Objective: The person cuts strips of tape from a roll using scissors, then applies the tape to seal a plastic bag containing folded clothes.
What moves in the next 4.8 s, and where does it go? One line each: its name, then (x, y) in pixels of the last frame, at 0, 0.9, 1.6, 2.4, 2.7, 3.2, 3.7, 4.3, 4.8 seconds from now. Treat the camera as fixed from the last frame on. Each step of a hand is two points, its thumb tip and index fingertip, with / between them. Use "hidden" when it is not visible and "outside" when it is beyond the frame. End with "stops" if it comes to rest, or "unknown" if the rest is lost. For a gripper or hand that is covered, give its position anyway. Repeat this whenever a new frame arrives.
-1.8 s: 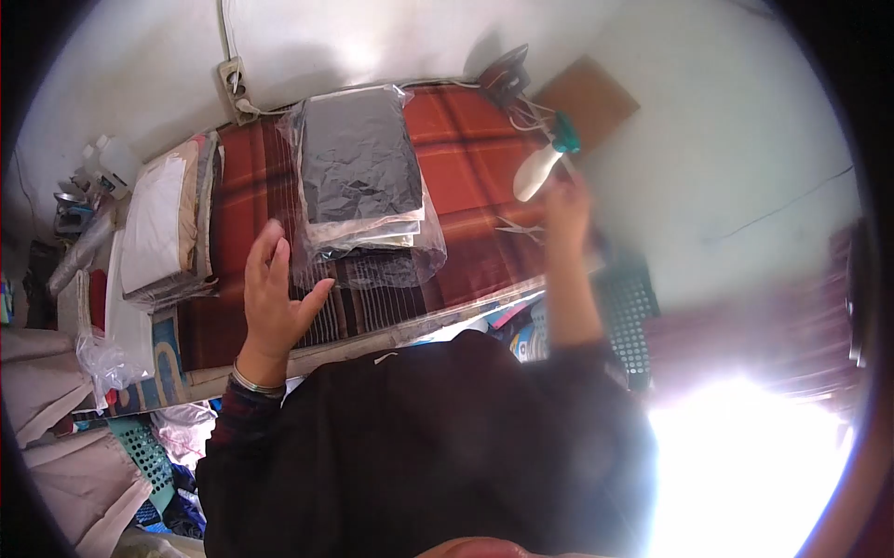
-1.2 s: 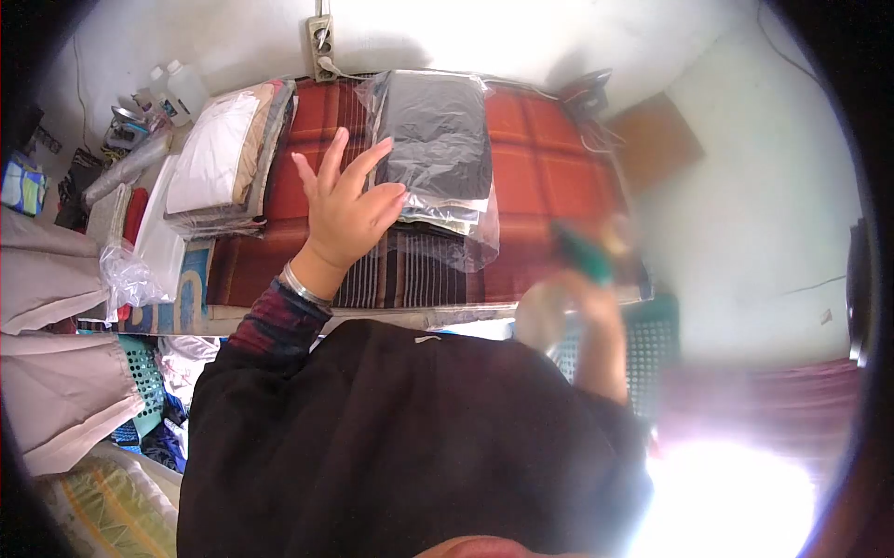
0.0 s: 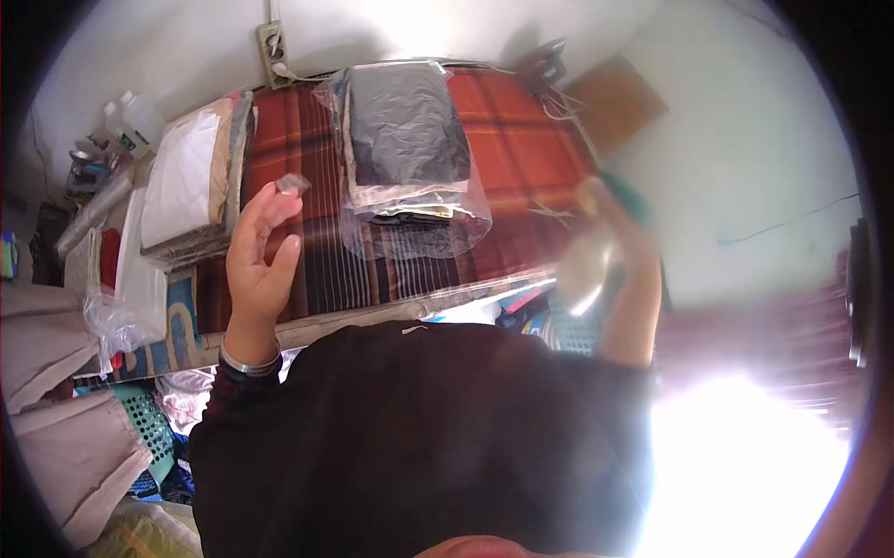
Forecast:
clear plastic bag of dark folded clothes: (408, 151) (408, 151) (403, 147) (406, 144) (402, 140) (404, 143) (431, 146) (409, 167) (415, 167)
white spray bottle with green trigger: (594, 254) (533, 133) stops
strip of clear tape: (292, 183) (427, 231) hidden hidden hidden hidden hidden hidden hidden
left hand: (295, 240)/(271, 185) (433, 259)/(435, 180) (394, 199)/(416, 171) (345, 236)/(351, 222) (409, 291)/(421, 283) (395, 223)/(396, 220) (411, 119)/(399, 112) (411, 72)/(399, 67) (407, 83)/(373, 80)
right hand: (597, 196)/(597, 190) (489, 243)/(468, 200) (464, 214)/(465, 165) (447, 236)/(436, 206) (451, 182)/(444, 152) (458, 211)/(438, 178) (494, 50)/outside (494, 112)/outside (568, 98)/(604, 38)

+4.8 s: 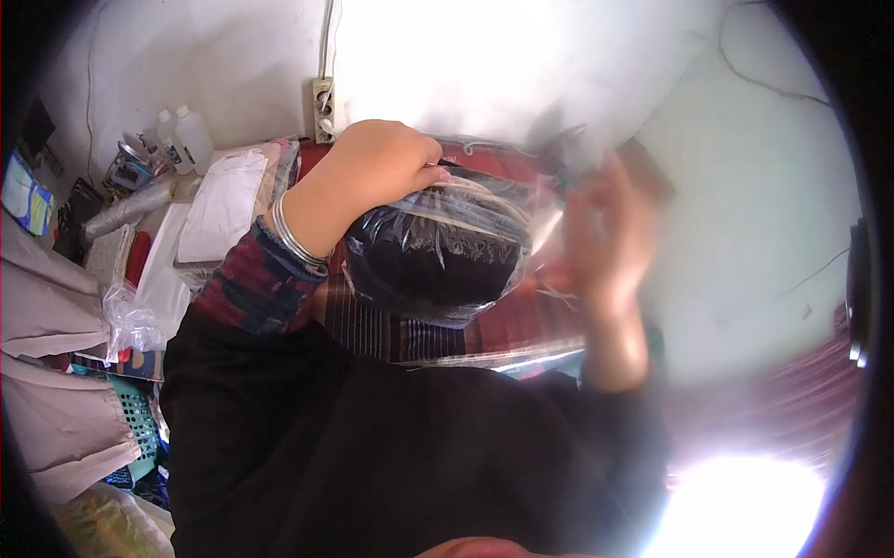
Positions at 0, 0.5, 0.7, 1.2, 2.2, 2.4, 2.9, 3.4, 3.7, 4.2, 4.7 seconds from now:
clear plastic bag of dark folded clothes: (440, 244) (415, 234) (419, 233) (440, 236) (419, 247) (417, 243) (420, 235) (426, 236) (435, 239) (422, 240) (427, 241)
strip of clear tape: hidden hidden hidden hidden hidden hidden (412, 214) (444, 251) (477, 105) (441, 204) (430, 213)
left hand: (443, 173)/(415, 165) (373, 136)/(354, 118) (394, 123)/(388, 97) (451, 270)/(471, 187) (408, 216)/(401, 157) (381, 181)/(370, 156) (331, 142)/(335, 128) (413, 246)/(433, 189) (414, 251)/(429, 201) (411, 255)/(423, 206) (410, 252)/(415, 204)
right hand: (572, 198)/(602, 150) (466, 227)/(460, 161) (474, 221)/(477, 153) (509, 88)/(514, 23) (456, 225)/(430, 179) (460, 225)/(428, 185) (456, 232)/(428, 197) (455, 243)/(448, 227) (485, 122)/(495, 102) (445, 195)/(456, 204) (432, 206)/(449, 216)

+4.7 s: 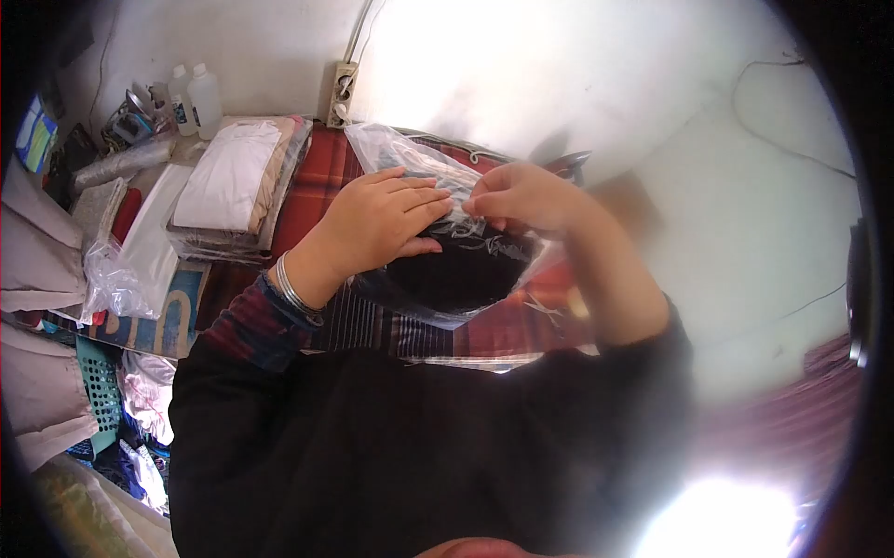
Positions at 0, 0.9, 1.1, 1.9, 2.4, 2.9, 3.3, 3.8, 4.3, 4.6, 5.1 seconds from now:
clear plastic bag of dark folded clothes: (447, 240) (443, 239) (442, 240) (460, 240) (472, 237) (470, 231) (462, 226) (469, 227) (481, 235) (508, 242) (491, 250)
strip of clear tape: (462, 213) (453, 222) (447, 224) hidden hidden hidden hidden hidden hidden hidden hidden
left hand: (435, 248)/(450, 202) (425, 250)/(443, 209) (423, 247)/(440, 212) (461, 289)/(495, 222) (488, 277)/(537, 224) (488, 276)/(543, 231) (484, 281)/(532, 245) (487, 278)/(521, 213) (486, 285)/(508, 217) (489, 281)/(493, 210) (477, 274)/(472, 199)
right hand: (467, 207)/(478, 219) (450, 231)/(479, 222) (461, 232)/(502, 215) (553, 276)/(598, 237) (609, 216)/(627, 192) (605, 240)/(597, 212) (563, 237)/(550, 198) (523, 250)/(514, 199) (635, 260)/(635, 240) (632, 308)/(631, 309) (610, 270)/(604, 273)

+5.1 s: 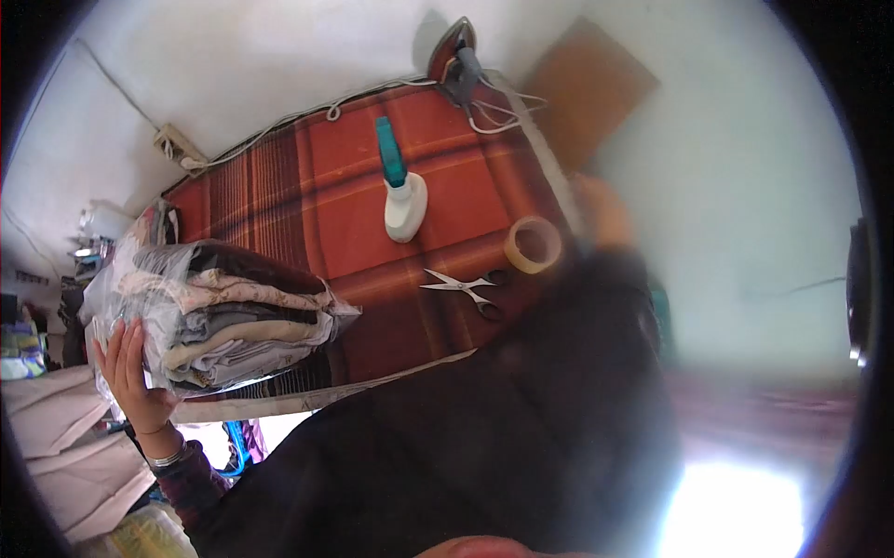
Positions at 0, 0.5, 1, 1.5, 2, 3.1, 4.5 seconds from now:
clear plastic bag of dark folded clothes: (223, 318) (159, 334) (135, 338) (136, 339) (135, 338) (139, 336) (152, 339)
strip of clear tape: hidden hidden (133, 298) (92, 341) (158, 278) (191, 247) hidden
left hand: (187, 377)/(134, 325) (180, 382)/(141, 334) (171, 385)/(132, 341) (167, 384)/(132, 341) (168, 387)/(133, 341) (174, 383)/(133, 335) (178, 378)/(128, 321)
right hand: (582, 178)/(579, 183) (526, 158)/(538, 158) (126, 305)/(144, 295) (86, 347)/(101, 342) (149, 280)/(170, 278) (176, 263)/(205, 189) (610, 179)/(598, 159)

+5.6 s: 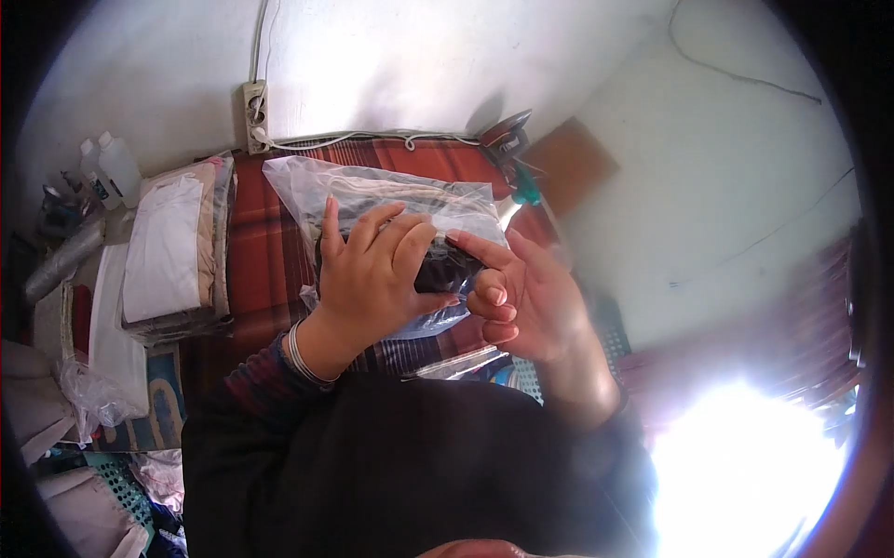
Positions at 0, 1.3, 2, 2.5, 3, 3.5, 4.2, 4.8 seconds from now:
clear plastic bag of dark folded clothes: (405, 248) (405, 246) (406, 245) (412, 252) (400, 256) (409, 290) (369, 287) (369, 287)
left hand: (449, 293)/(428, 232) (441, 290)/(418, 224) (431, 279)/(404, 202) (399, 298)/(377, 221) (380, 332)/(346, 281) (431, 362)/(396, 331) (316, 351)/(294, 342) outside
right hand: (515, 230)/(454, 238) (570, 254)/(503, 250) (429, 288)/(428, 227) (473, 311)/(511, 213) (503, 303)/(492, 221) (489, 271)/(458, 298) (450, 243)/(427, 245) (364, 328)/(358, 283)

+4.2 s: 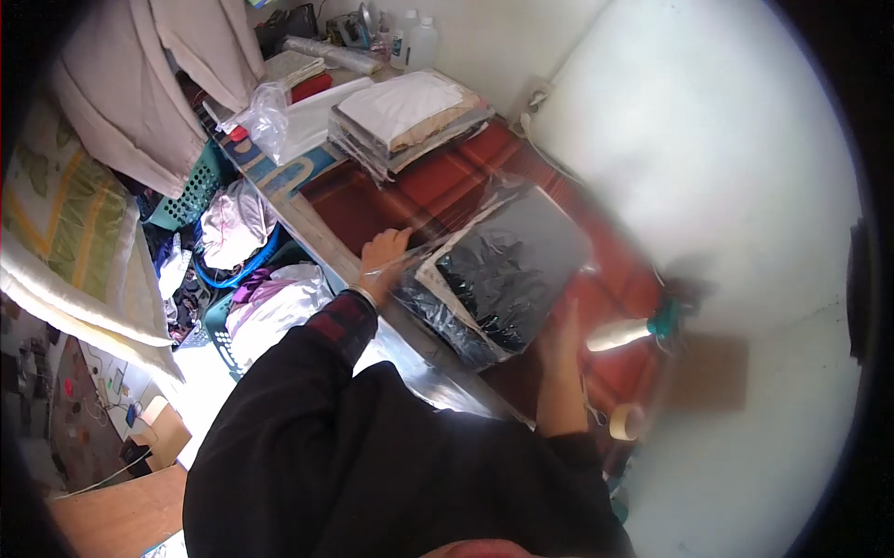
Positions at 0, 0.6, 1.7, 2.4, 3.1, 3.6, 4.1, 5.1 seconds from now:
clear plastic bag of dark folded clothes: (496, 276) (496, 276) (496, 276) (496, 276) (496, 276) (496, 276) (508, 279) (519, 285)
left hand: (413, 257)/(409, 237) (170, 424)/(163, 411) unknown
right hand: (574, 300)/(558, 292) (458, 265)/(489, 234) (255, 489)/(261, 469) (287, 511)/(301, 496) (460, 460)/(470, 439) (459, 424)/(467, 410) (394, 299)/(402, 298) (464, 398)/(483, 397)

